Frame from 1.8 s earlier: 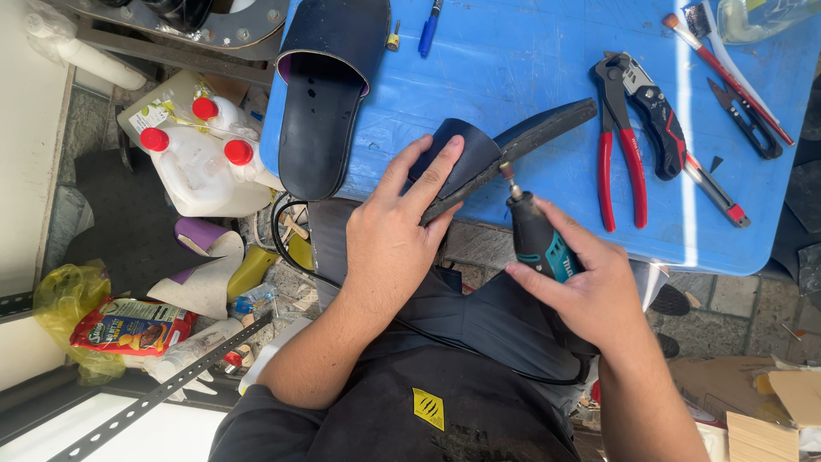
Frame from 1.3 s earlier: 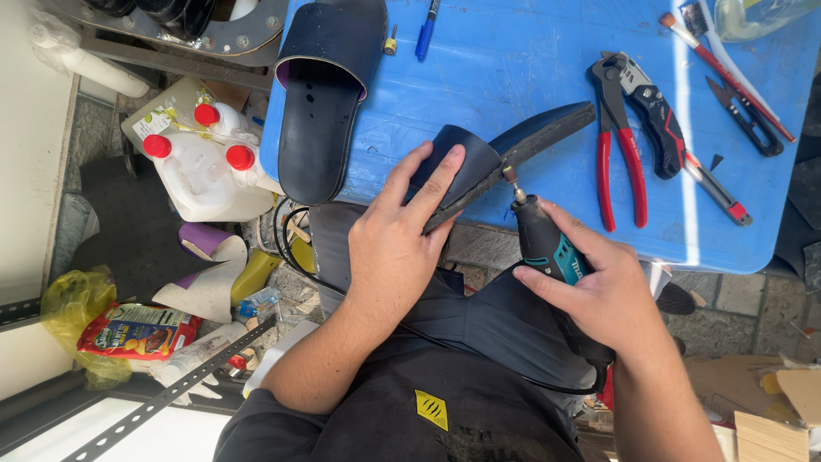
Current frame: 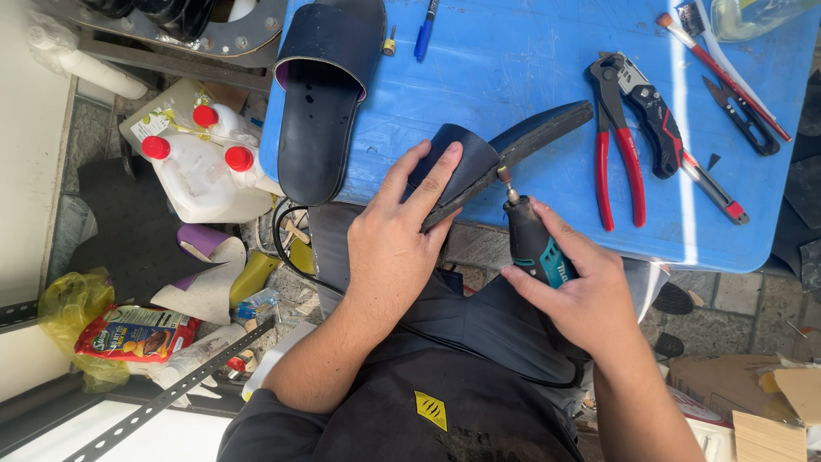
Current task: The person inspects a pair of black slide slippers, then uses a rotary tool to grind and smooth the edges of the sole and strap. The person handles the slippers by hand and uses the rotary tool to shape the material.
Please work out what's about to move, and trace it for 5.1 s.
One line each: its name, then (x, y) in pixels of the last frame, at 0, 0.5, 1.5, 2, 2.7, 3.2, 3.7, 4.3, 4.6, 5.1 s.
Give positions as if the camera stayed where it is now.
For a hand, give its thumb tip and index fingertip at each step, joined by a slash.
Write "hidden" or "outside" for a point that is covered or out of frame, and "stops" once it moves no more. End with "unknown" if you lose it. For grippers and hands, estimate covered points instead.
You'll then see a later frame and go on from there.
black slide slipper: (493, 157) (498, 150) (505, 148) (510, 151) (512, 148) stops
teal and black Makita rotary tool: (544, 259) (563, 257) (628, 267) (647, 270) (628, 258) (572, 248) (557, 246) (538, 261) (537, 262) (552, 255)
left hand: (461, 211)/(458, 146) (466, 207)/(460, 138) (471, 195)/(453, 153) stops
right hand: (506, 278)/(532, 203) (538, 269)/(545, 216) (663, 293)/(599, 247) (710, 287)/(630, 266) (689, 266)/(609, 248) (554, 264)/(556, 222) (524, 262)/(546, 215) (509, 280)/(529, 231) (508, 279)/(527, 232) (518, 277)/(537, 230)

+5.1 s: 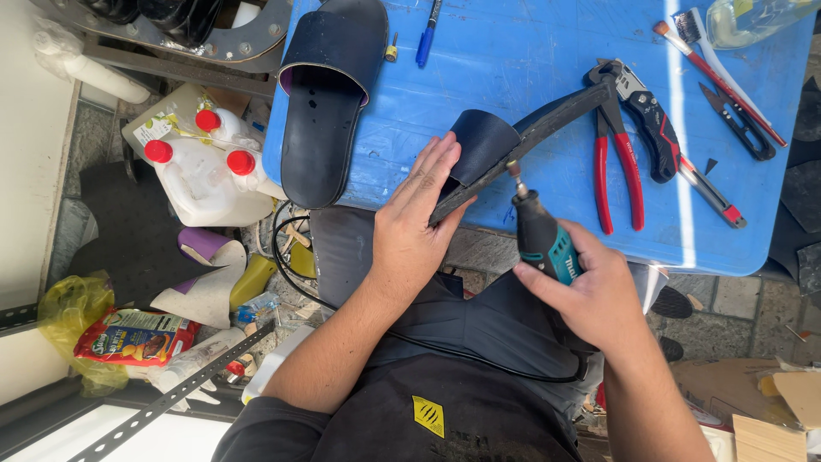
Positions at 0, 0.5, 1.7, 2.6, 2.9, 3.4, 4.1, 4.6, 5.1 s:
black slide slipper: (513, 144) (512, 143) (514, 145) (514, 147) (513, 146) (511, 136) (501, 111) stops
teal and black Makita rotary tool: (552, 255) (543, 257) (539, 260) (546, 262) (551, 251) (532, 276) (544, 250) stops
left hand: (472, 198)/(457, 141) (472, 198)/(457, 142) (473, 197)/(457, 143) (472, 199)/(457, 142) (473, 199)/(455, 141) (471, 198)/(447, 141) (462, 184)/(455, 155) stops
right hand: (518, 277)/(537, 231) (512, 277)/(532, 231) (506, 283)/(524, 235) (514, 282)/(533, 233) (519, 271)/(537, 228) (503, 297)/(524, 239) (513, 267)/(550, 217) (506, 258)/(532, 214) (506, 265)/(531, 217)

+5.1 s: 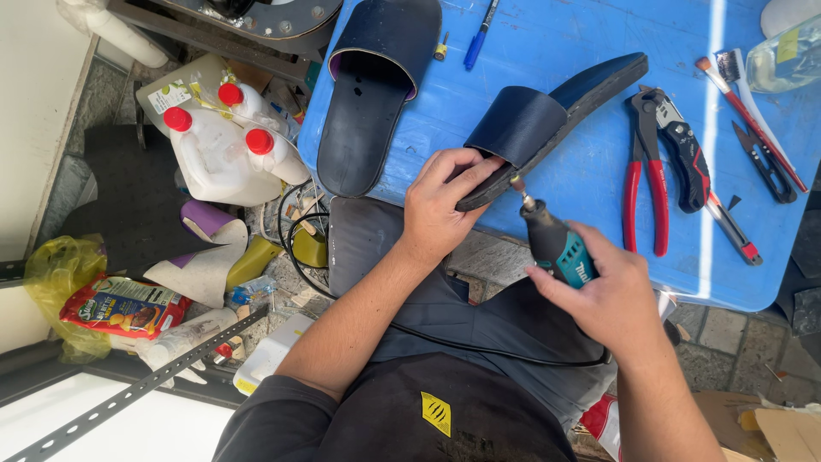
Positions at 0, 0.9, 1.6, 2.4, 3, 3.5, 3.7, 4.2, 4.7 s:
teal and black Makita rotary tool: (566, 259) (563, 256) (564, 260) (541, 273) (539, 274) (568, 276) (567, 272) (557, 274) (547, 279)
right hand: (531, 272)/(560, 227) (528, 276)/(555, 229) (533, 272)/(561, 227) (512, 284)/(537, 239) (509, 286)/(538, 239) (533, 287)/(566, 238) (534, 283)/(563, 236) (525, 284)/(552, 237) (519, 288)/(546, 240)

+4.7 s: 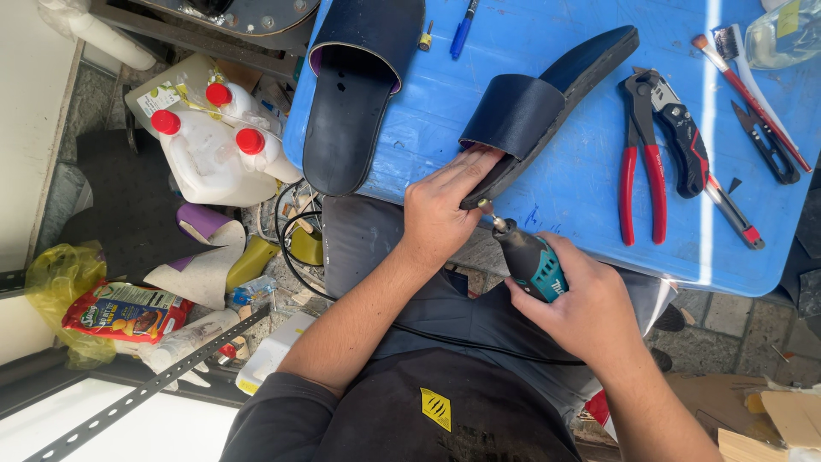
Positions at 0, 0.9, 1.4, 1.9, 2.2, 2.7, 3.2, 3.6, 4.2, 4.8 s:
black slide slipper: (548, 108) (549, 108) (552, 107) (551, 104) (551, 104) (550, 101) (572, 81) (609, 72) (604, 84) (604, 87)
teal and black Makita rotary tool: (540, 272) (538, 274) (548, 268) (547, 269) (546, 268) (547, 267) (618, 272) (602, 260) (597, 254) (589, 257)
left hand: (494, 195)/(498, 144) (495, 194)/(501, 146) (504, 186)/(502, 141) (500, 188)/(503, 138) (501, 189)/(503, 138) (503, 186)/(505, 137) (563, 140)/(577, 115) (593, 162)/(615, 134) (589, 171)/(612, 139) (585, 171)/(612, 141)
right hand: (513, 282)/(538, 233) (510, 284)/(540, 235) (512, 280)/(544, 234) (514, 278)/(546, 231) (512, 281)/(544, 233) (516, 278)/(551, 231) (582, 276)/(616, 237) (567, 260)/(608, 229) (558, 252)/(602, 218) (551, 254)/(595, 223)

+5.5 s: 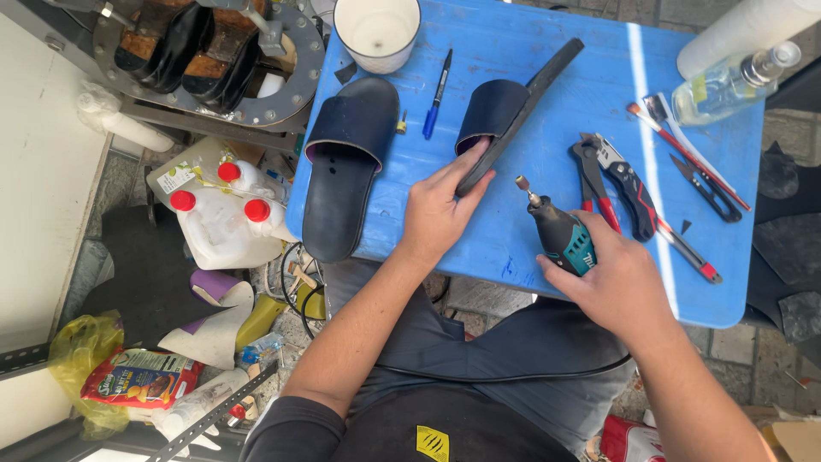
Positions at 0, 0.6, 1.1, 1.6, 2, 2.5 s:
black slide slipper: (513, 113) (491, 126) (490, 129) stops
teal and black Makita rotary tool: (571, 246) (584, 207) (573, 206) (581, 205) (592, 202) (585, 204)
left hand: (490, 174)/(481, 138) (459, 172)/(439, 150) (456, 179)/(439, 155) (456, 181)/(439, 158) (456, 182)/(440, 159) (454, 179)/(428, 147)
right hand: (543, 262)/(573, 214) (549, 210)/(575, 155) (540, 213)/(566, 157) (550, 216)/(577, 165) (552, 210)/(581, 151) (550, 210)/(579, 156)

